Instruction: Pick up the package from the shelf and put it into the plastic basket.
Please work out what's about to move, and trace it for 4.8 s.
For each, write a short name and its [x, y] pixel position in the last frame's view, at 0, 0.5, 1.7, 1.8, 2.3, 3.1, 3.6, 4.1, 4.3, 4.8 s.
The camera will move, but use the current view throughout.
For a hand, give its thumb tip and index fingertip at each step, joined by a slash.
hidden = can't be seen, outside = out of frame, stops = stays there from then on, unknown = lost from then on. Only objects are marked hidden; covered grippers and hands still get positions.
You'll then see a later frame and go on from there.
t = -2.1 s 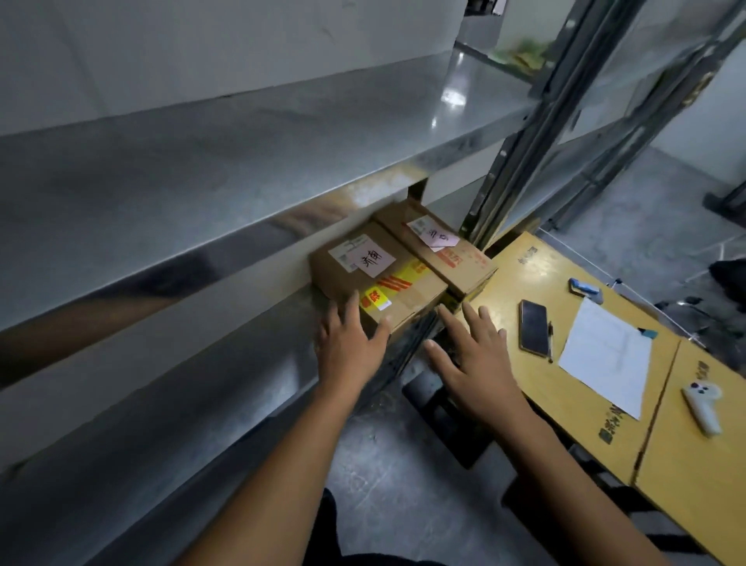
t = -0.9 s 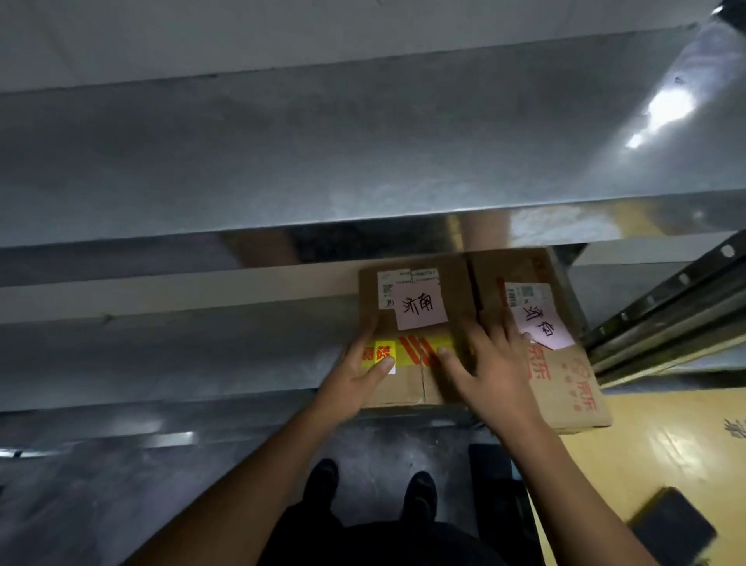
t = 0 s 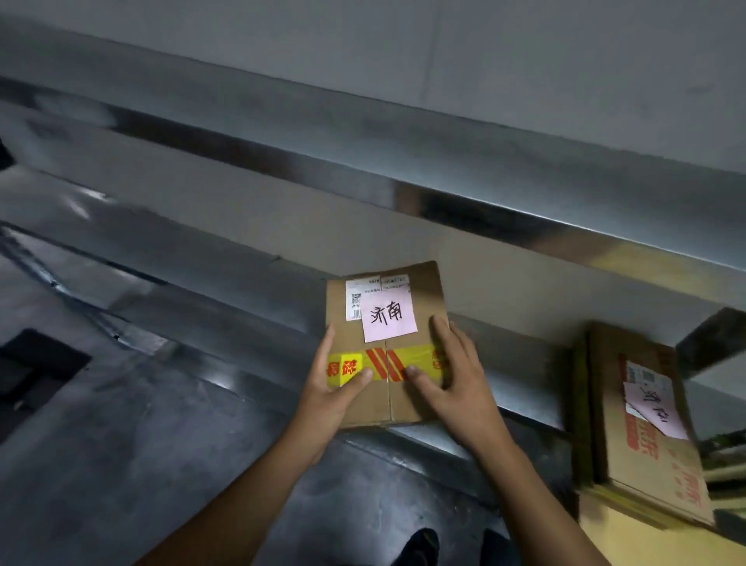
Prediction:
cardboard box with yellow and red tape across the top: [387, 344] [78, 376] outside outside outside outside outside outside outside outside
left hand: [376, 374]/[336, 326] [28, 420]/outside outside outside outside outside outside outside outside outside
right hand: [408, 367]/[435, 313] [80, 394]/[93, 319] outside outside outside outside outside outside outside outside

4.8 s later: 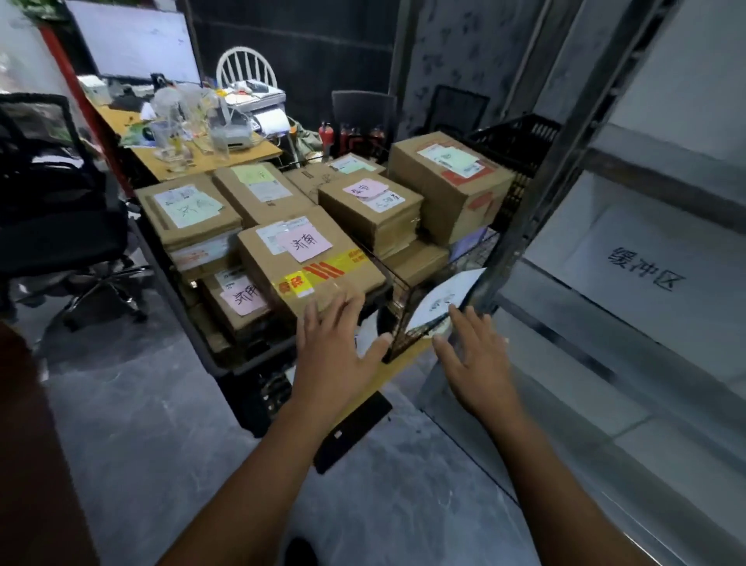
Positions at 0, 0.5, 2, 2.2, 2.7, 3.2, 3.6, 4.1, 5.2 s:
left hand: [386, 329]/[360, 289] outside/[712, 478] outside unknown
right hand: [437, 332]/[451, 302] outside unknown

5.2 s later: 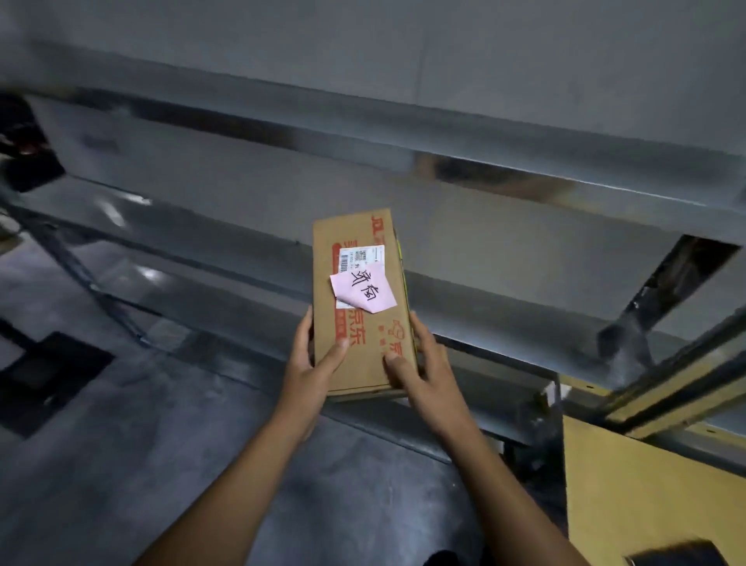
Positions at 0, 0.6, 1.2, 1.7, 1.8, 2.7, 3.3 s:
long cardboard box with red print and yellow side tape: [361, 303] outside outside outside outside outside outside
left hand: [351, 340]/[323, 306] outside outside outside outside outside outside
right hand: [388, 352]/[410, 308] outside outside outside outside outside outside

